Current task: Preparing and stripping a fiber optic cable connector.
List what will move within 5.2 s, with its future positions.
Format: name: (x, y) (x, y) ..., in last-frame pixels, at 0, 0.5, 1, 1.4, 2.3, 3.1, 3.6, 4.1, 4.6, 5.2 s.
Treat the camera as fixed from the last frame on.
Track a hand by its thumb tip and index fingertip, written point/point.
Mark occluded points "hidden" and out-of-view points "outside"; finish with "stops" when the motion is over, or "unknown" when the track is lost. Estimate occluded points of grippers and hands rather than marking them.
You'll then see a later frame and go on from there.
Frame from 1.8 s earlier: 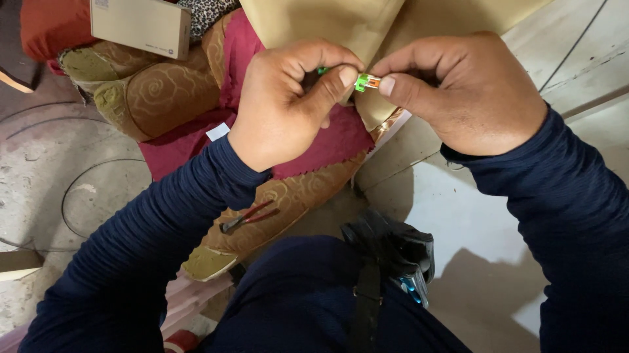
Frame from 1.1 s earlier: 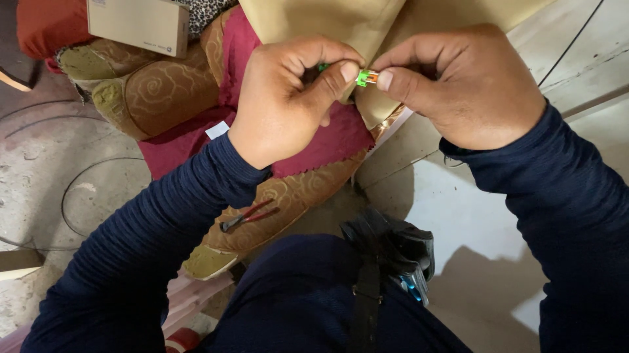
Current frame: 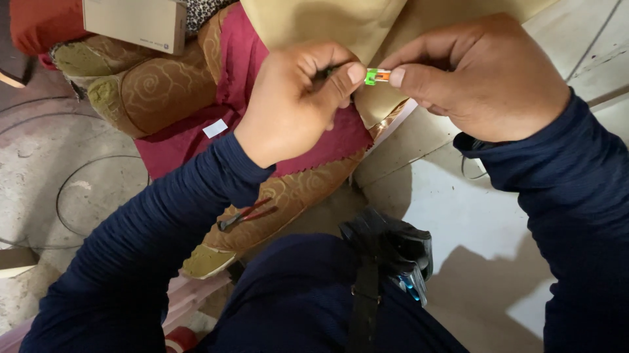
green and white fiber optic connector: (370, 76) (374, 80) (369, 83) (372, 82) (369, 85) (365, 87) (358, 85) (339, 72) (313, 85) (305, 102)
black fiber cable with orange end clip: (385, 76) (388, 80) (384, 83) (386, 83) (387, 85) (378, 87) (375, 85) (392, 81) (387, 78) (353, 89)
left hand: (361, 72)/(361, 82) (363, 72)/(364, 82) (358, 73)/(359, 87) (362, 76)/(361, 85) (360, 76)/(361, 90) (354, 78)/(357, 88) (345, 79)/(349, 84) (327, 68)/(333, 75) (298, 81)/(306, 93) (289, 100)/(299, 110)
right hand: (394, 77)/(387, 76) (394, 77)/(390, 77) (395, 83)/(389, 81) (394, 82)/(391, 79) (395, 87)/(389, 82) (385, 88)/(384, 84) (387, 86)/(382, 82) (402, 88)/(405, 95) (396, 82)/(382, 88) (368, 93)/(351, 77)

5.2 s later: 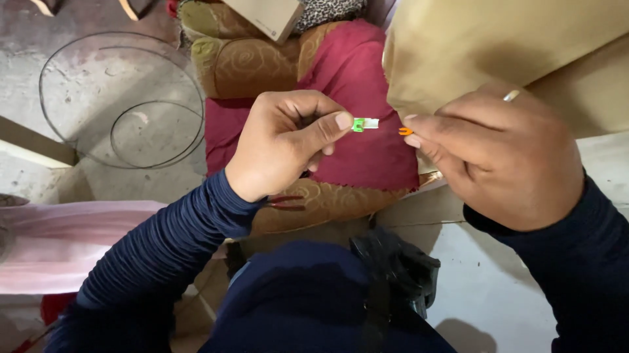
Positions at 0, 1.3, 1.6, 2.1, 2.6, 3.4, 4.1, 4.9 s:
green and white fiber optic connector: (358, 125) (365, 133) (369, 135) (378, 132) (394, 120) (406, 124) (411, 123) (411, 120)
black fiber cable with orange end clip: (406, 131) (394, 133) (391, 134) (392, 132) (408, 121) (417, 125) (422, 124) (425, 123)
left hand: (345, 118)/(349, 130) (353, 128)/(357, 139) (358, 131)/(359, 140) (367, 127)/(366, 136) (385, 116)/(386, 121) (398, 119)/(394, 123) (402, 117)/(400, 121) (403, 114)/(402, 122)
right hand: (418, 140)/(409, 121) (404, 141)/(400, 128) (399, 143)/(395, 129) (403, 143)/(409, 130) (417, 129)/(419, 115) (425, 131)/(431, 124) (431, 127)/(426, 113) (436, 134)/(428, 112)

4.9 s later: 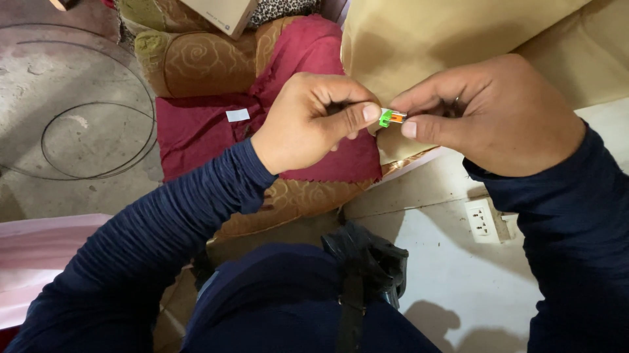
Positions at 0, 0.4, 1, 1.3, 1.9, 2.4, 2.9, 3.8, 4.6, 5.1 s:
green and white fiber optic connector: (384, 117) (377, 111) (329, 150) (325, 173) (323, 178) (309, 167) (208, 212) (156, 251) (165, 243) (168, 243)
black fiber cable with orange end clip: (397, 119) (404, 112) (399, 137) (380, 155) (369, 161) (362, 158) (230, 193) (142, 252) (150, 248) (149, 251)
left hand: (376, 112)/(375, 119) (369, 106)/(368, 115) (320, 153)/(325, 149) (320, 175)/(324, 169) (316, 179)/(320, 176) (297, 165)/(305, 169) (189, 216)/(206, 219) (139, 264)/(157, 257) (148, 255)/(166, 252) (152, 256)/(169, 250)
right hand: (408, 130)/(399, 109) (415, 122)/(415, 114) (407, 139)/(397, 146) (383, 156)/(379, 159) (373, 164)/(370, 163) (360, 168)/(362, 153) (235, 186)/(221, 178) (160, 243)/(134, 245) (174, 241)/(142, 244) (172, 246)/(140, 245)

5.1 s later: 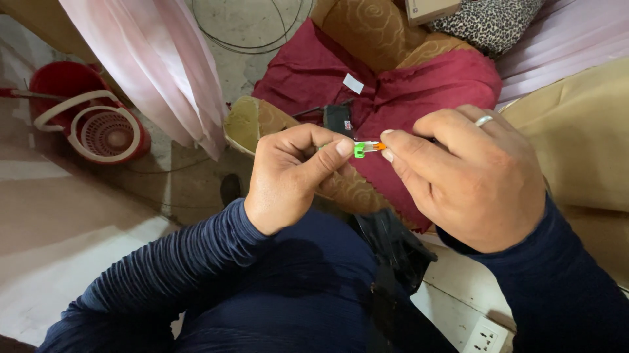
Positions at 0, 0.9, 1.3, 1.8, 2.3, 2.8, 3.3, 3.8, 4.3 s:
green and white fiber optic connector: (359, 149) (398, 132) (409, 126) (423, 125) (425, 119) (429, 118) (430, 120) (435, 124) (436, 121)
black fiber cable with orange end clip: (379, 146) (414, 133) (424, 127) (438, 127) (438, 121) (441, 120) (444, 122) (448, 128) (449, 124)
left hand: (344, 147)/(348, 153) (386, 127)/(393, 128) (399, 123)/(401, 125) (410, 121)/(415, 124) (413, 113)/(416, 115) (419, 111)/(421, 113) (420, 113)/(424, 115) (427, 119)/(428, 119) (427, 112)/(425, 117)
right hand: (392, 158)/(388, 137) (421, 138)/(429, 127) (431, 132)/(431, 116) (447, 131)/(442, 122) (449, 128)/(439, 119) (452, 124)/(446, 121) (460, 126)/(448, 119) (459, 131)/(448, 124) (460, 131)/(455, 127)

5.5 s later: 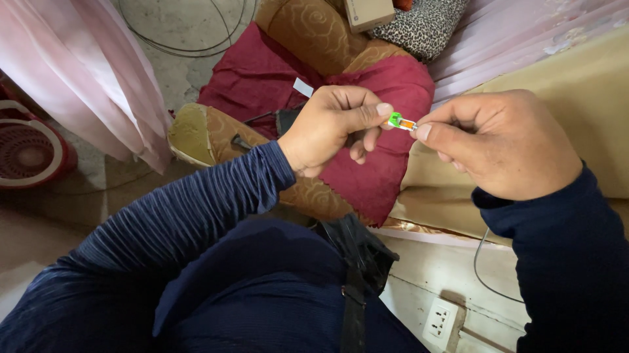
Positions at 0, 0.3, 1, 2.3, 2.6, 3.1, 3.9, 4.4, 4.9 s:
green and white fiber optic connector: (394, 120) (396, 121) (397, 127) (397, 122) (399, 121) (398, 118) (400, 134) (365, 115) (340, 140)
black fiber cable with orange end clip: (408, 125) (408, 125) (410, 132) (408, 124) (413, 123) (410, 119) (410, 136) (434, 137) (445, 155)
left hand: (386, 107)/(383, 125) (389, 109)/(383, 129) (393, 115)/(386, 131) (388, 116)/(384, 132) (383, 107)/(390, 134) (382, 104)/(388, 134) (384, 120)/(381, 133) (355, 102)/(356, 124) (328, 130)/(332, 151)
right hand: (425, 132)/(420, 138) (420, 132)/(419, 135) (425, 137)/(417, 137) (417, 124)/(411, 134) (424, 119)/(420, 137) (420, 119)/(421, 140) (424, 135)/(426, 141) (443, 149)/(438, 134) (437, 163)/(440, 142)

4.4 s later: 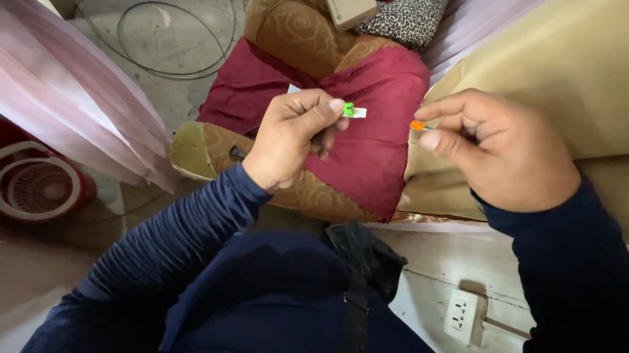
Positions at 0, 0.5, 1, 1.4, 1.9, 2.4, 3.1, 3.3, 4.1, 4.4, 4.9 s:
green and white fiber optic connector: (349, 111) (327, 137) (335, 140) (343, 144) (343, 147) (344, 149) (349, 151) (353, 154) (357, 161) (360, 163) (364, 164)
black fiber cable with orange end clip: (418, 126) (430, 142) (405, 149) (394, 147) (383, 142) (377, 142) (372, 144) (370, 148) (375, 152) (375, 158) (380, 165)
left hand: (337, 99)/(341, 120) (314, 129)/(320, 149) (323, 131)/(329, 152) (331, 134)/(337, 154) (332, 136)/(338, 156) (332, 139)/(338, 159) (338, 143)/(344, 161) (341, 145)/(346, 163) (346, 156)/(353, 166) (349, 157)/(355, 167) (353, 158)/(359, 166)
right hand: (427, 137)/(422, 122) (422, 151)/(424, 130) (406, 149)/(411, 135) (397, 152)/(403, 137) (390, 148)/(393, 131) (381, 148)/(387, 132) (375, 152)/(381, 138) (373, 155)/(379, 142) (379, 158)/(384, 143) (380, 166)/(384, 151) (386, 171)/(384, 161)

